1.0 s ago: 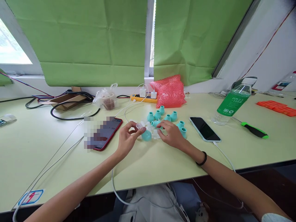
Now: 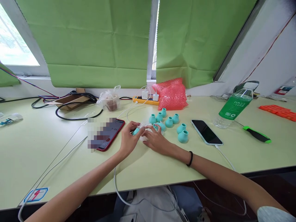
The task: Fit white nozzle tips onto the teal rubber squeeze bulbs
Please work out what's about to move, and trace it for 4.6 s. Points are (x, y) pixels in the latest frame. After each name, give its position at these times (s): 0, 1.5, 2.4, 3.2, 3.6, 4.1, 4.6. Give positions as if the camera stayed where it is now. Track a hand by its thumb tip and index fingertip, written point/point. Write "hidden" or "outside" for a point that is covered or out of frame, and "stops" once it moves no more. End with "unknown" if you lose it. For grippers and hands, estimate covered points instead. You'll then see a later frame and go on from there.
teal rubber squeeze bulb: (136, 131) (141, 140) (140, 137) (140, 136) (183, 109) (183, 118) (183, 118)
white nozzle tip: (142, 129) (150, 133) (149, 133) (149, 132) (190, 100) (188, 105) (187, 110)
left hand: (144, 129)/(141, 127) (149, 138)/(151, 132) (150, 136)/(148, 132) (150, 136)/(145, 133) (149, 137)/(150, 128) (146, 138)/(151, 134) (140, 137)/(145, 134)
right hand: (144, 141)/(141, 137) (154, 132)/(155, 138) (154, 132)/(148, 129) (153, 134)/(149, 131) (193, 95)/(191, 100) (189, 102)/(194, 96) (152, 139)/(147, 134)

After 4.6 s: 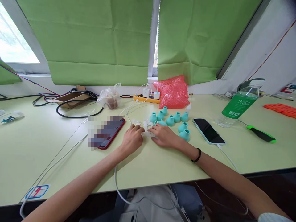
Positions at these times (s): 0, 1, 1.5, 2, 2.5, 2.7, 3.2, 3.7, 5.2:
white nozzle tip: hidden (156, 127) (152, 130) stops
left hand: (140, 136)/(145, 133) (151, 140)/(154, 140) (149, 132)/(151, 130) (149, 133)/(151, 131) (148, 133)/(149, 132) (150, 134)/(151, 133) (149, 133)/(150, 131) (151, 134)/(152, 131) (149, 132)/(149, 128)
right hand: (152, 137)/(148, 132) (155, 130)/(150, 126) (153, 133)/(152, 130) (152, 132)/(150, 131) (151, 132)/(149, 131) (151, 132)/(149, 131) (151, 132)/(149, 131) stops

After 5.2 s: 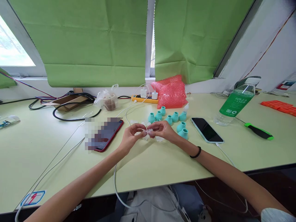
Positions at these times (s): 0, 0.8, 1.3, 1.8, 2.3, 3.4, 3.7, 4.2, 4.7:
teal rubber squeeze bulb: (169, 120) (169, 120) (169, 120) (169, 120) (169, 120) (163, 118) (157, 129) (156, 134) (157, 134)
left hand: (147, 133)/(147, 129) (150, 136)/(150, 128) (148, 133)/(149, 131) (147, 132)/(148, 133) (148, 133)/(147, 133) (145, 128)/(147, 127) (145, 130)/(147, 130) (149, 133)/(148, 134) (152, 139)/(149, 136)
right hand: (149, 134)/(147, 130) (151, 136)/(148, 128) (151, 138)/(148, 130) (150, 139)/(148, 133) (149, 139)/(148, 133) (161, 118)/(162, 111) (154, 131)/(154, 128) (154, 135)/(151, 132) (152, 140)/(152, 140)

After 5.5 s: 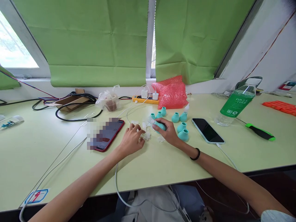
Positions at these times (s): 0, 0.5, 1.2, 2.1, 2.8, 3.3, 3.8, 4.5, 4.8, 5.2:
teal rubber squeeze bulb: (160, 126) (159, 130) (158, 132) (160, 129) (159, 131) (156, 133) (170, 117) (176, 106) (176, 110) (177, 113)
white nozzle tip: (152, 121) (149, 129) (148, 127) (148, 128) (147, 130) (147, 129) (171, 107) (183, 102) (179, 104) (177, 107)
left hand: (142, 139)/(146, 133) (142, 130)/(141, 130) (141, 126)/(141, 124) (143, 130)/(145, 127) (143, 130)/(144, 130) (143, 128)/(146, 129) (146, 133)/(149, 130) (146, 135)/(150, 133) (147, 136)/(152, 134) (147, 136)/(152, 135)
right hand: (153, 126)/(153, 124) (152, 133)/(152, 128) (151, 133)/(151, 128) (154, 133)/(151, 127) (150, 136)/(149, 129) (148, 135)/(145, 121) (168, 112)/(170, 100) (180, 104)/(183, 99) (179, 107)/(178, 99) (178, 109)/(176, 101)

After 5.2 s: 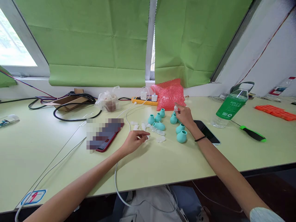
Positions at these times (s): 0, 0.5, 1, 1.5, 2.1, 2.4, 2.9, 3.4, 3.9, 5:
teal rubber squeeze bulb: (182, 137) (182, 137) (182, 137) (179, 144) (179, 145) (178, 144) (174, 143) stops
white nozzle tip: hidden hidden hidden hidden hidden hidden hidden (150, 136) (149, 130) (149, 129)
left hand: (147, 137)/(151, 136) (147, 137)/(151, 136) (145, 135)/(149, 134) (145, 139)/(148, 134) (143, 136)/(145, 133) (147, 141)/(152, 141) (146, 137)/(149, 136) (146, 134)/(146, 134) (147, 135)/(145, 129) (147, 133)/(146, 131)
right hand: (176, 111)/(174, 103) (180, 110)/(176, 101) (179, 106)/(177, 100) (164, 118)/(163, 120) (176, 153)/(168, 146) (175, 154)/(169, 149) (163, 141)/(158, 136) (152, 140)/(150, 136) (150, 134)/(148, 129) (151, 135)/(150, 131)

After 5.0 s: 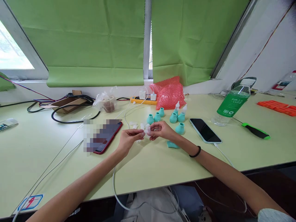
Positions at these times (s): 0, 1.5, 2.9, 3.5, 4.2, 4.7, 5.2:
teal rubber squeeze bulb: (173, 144) (173, 144) (170, 140) (155, 132) (155, 135) (156, 137) (156, 140)
white nozzle tip: (148, 129) (151, 129) (146, 136) (143, 131) (144, 136) (146, 136) (147, 140)
left hand: (145, 134)/(145, 132) (146, 135)/(150, 127) (149, 138)/(151, 137) (147, 134)/(145, 130) (148, 139)/(148, 133) (150, 140)/(149, 135) (151, 144)/(152, 139)
right hand: (149, 135)/(148, 131) (150, 134)/(151, 127) (173, 145)/(168, 139) (155, 137)/(152, 133) (155, 135)/(153, 133) (152, 140)/(153, 139) (153, 148)/(154, 146)

